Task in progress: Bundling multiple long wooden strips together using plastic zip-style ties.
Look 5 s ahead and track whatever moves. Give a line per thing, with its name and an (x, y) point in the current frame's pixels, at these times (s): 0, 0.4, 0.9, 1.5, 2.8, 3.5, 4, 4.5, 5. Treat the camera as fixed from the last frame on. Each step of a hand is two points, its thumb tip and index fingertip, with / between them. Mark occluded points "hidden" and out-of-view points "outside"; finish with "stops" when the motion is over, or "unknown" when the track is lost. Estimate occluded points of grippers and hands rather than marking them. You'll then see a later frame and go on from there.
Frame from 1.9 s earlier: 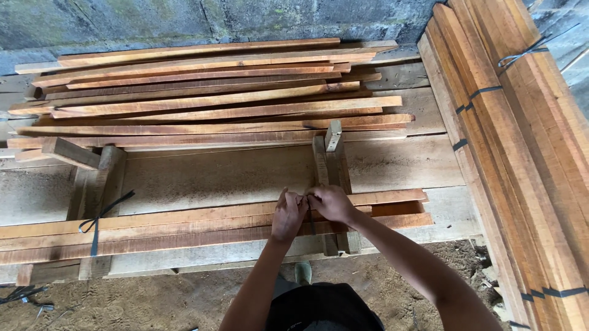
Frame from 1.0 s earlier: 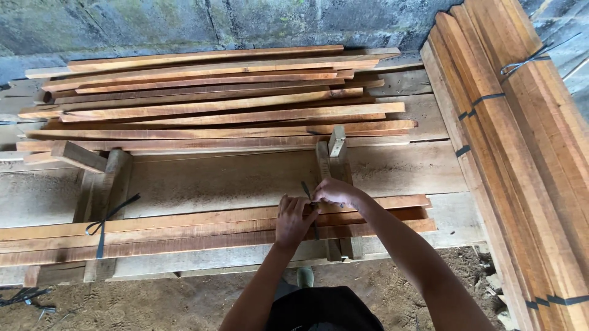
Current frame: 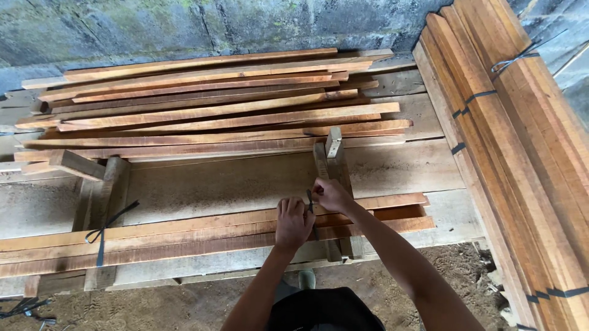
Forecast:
tied bundle of long wooden strips: (190, 236) (190, 236) (190, 236) (190, 236) (190, 236) (190, 236) (189, 245) (194, 232) (190, 211)
black plastic tie strap: (311, 206) (311, 205) (311, 205) (310, 206) hidden (303, 234) (299, 234) (309, 227) (299, 199)
left hand: (309, 212)/(304, 207) (309, 210)/(305, 202) (307, 208)/(304, 205) (307, 212)/(305, 211) (139, 245)/(130, 222) (196, 256)/(192, 228) (167, 269)/(154, 229) (165, 240)/(166, 212) (149, 210)/(142, 190)
right hand: (309, 196)/(314, 192) (315, 193)/(316, 188) (306, 187)/(315, 187) (308, 180)/(306, 178) (293, 216)/(309, 194) (197, 252)/(202, 223) (246, 260)/(252, 216) (245, 240)/(256, 212) (254, 213)/(271, 182)

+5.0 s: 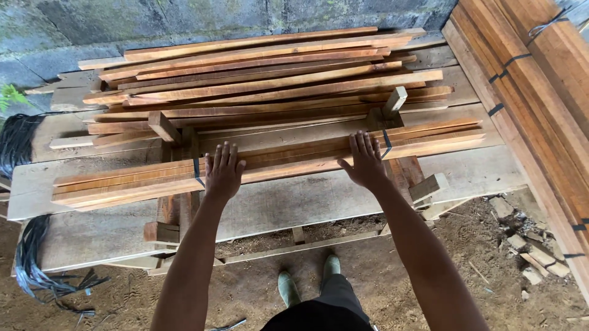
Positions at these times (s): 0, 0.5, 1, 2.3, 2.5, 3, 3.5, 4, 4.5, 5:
left hand: (243, 162)/(234, 145) (288, 167)/(283, 147) (243, 181)/(229, 151) (245, 181)/(230, 151) (249, 182)/(230, 151) (248, 180)/(229, 153) (251, 180)/(228, 156) (249, 179)/(224, 154) (247, 181)/(223, 156) (299, 177)/(281, 147)
right hand: (338, 162)/(352, 134) (292, 173)/(291, 146) (346, 163)/(351, 135) (341, 166)/(353, 135) (341, 166)/(352, 135) (341, 166)/(352, 134) (335, 172)/(349, 134) (334, 169)/(349, 139) (330, 169)/(345, 139) (312, 173)/(325, 144)

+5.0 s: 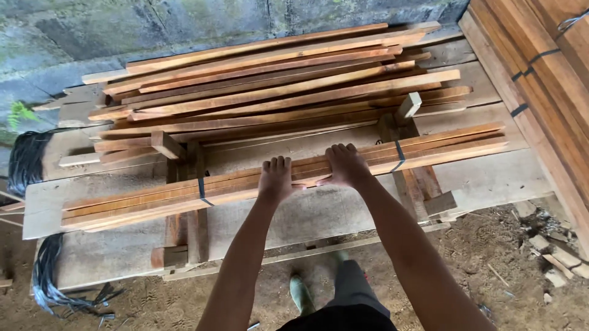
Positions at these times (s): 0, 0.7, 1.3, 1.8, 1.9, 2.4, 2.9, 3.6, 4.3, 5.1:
left hand: (304, 192)/(285, 161) (305, 192)/(284, 164) (339, 185)/(317, 160) (388, 178)/(374, 147) (387, 178)/(375, 147) (386, 177)/(374, 149) (388, 176)/(374, 149) (388, 174)/(373, 147) (385, 176)/(368, 150) (340, 183)/(322, 159)
right hand: (318, 188)/(331, 157) (383, 178)/(376, 147) (436, 168)/(441, 139) (440, 168)/(439, 135) (440, 168)/(438, 136) (436, 167)/(437, 140) (421, 175)/(424, 139) (452, 164)/(443, 132) (401, 176)/(403, 141) (405, 171)/(406, 144)

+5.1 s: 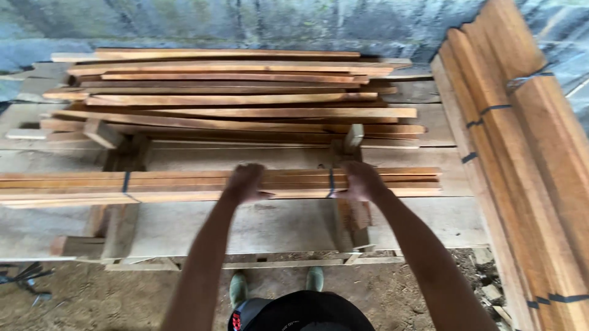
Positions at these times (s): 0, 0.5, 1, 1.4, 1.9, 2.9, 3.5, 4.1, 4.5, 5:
tied bundle of long wooden strips: (216, 186) (217, 184) (217, 184) (217, 185) (213, 184) (219, 180) (212, 188) (191, 189) (181, 191) (189, 190)
left hand: (272, 198)/(261, 172) (212, 198)/(194, 167) (214, 200)/(195, 168) (214, 200)/(194, 169) (213, 199)/(193, 170) (212, 197)/(199, 167) (122, 203)/(121, 169) (65, 209)/(55, 171) (60, 210)/(48, 168) (70, 209)/(58, 174)
right hand: (337, 197)/(342, 171) (272, 198)/(284, 172) (242, 199)/(263, 177) (239, 198)/(260, 174) (238, 197)/(260, 178) (238, 198)/(255, 178) (151, 203)/(173, 175) (136, 206)/(155, 175) stops

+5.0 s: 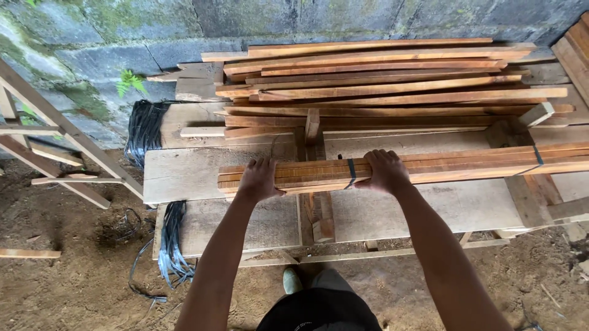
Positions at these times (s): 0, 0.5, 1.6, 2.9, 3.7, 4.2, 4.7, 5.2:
tied bundle of long wooden strips: (437, 166) (437, 167) (436, 166) (425, 169) stops
left hand: (283, 196)/(272, 162) (283, 196)/(272, 162) (284, 193)/(273, 159) (232, 207)/(227, 174) (235, 204)/(226, 170) (236, 202)/(225, 170) (240, 210)/(245, 173) (250, 202)/(249, 167)
right hand: (354, 188)/(368, 159) (355, 189)/(368, 160) (299, 195)/(308, 162) (266, 201)/(269, 166) (253, 209)/(259, 167) (242, 199)/(262, 161) (243, 203)/(261, 169) (278, 201)/(274, 168)

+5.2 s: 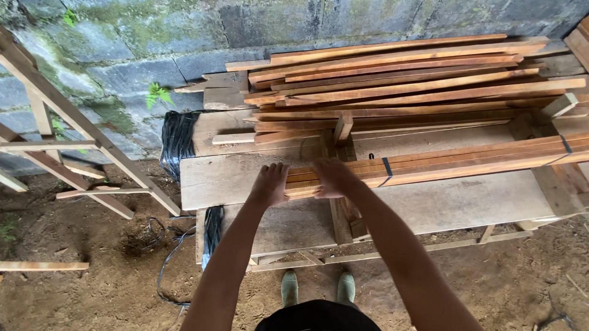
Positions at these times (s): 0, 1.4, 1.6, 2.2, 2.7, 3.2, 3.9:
tied bundle of long wooden strips: (467, 160) (466, 160) (466, 159) (463, 159) (463, 160) (457, 163) (452, 163)
left hand: (287, 201)/(286, 166) (345, 195)/(336, 159) (347, 193)/(337, 157) (346, 193)/(336, 159) (349, 189)/(339, 159) (391, 191)/(378, 164) (415, 184)/(404, 154)
right hand: (317, 198)/(311, 166) (360, 192)/(365, 158) (361, 191)/(366, 159) (360, 189)/(366, 159) (374, 188)/(366, 156) (416, 184)/(420, 159) (467, 176)/(463, 151)

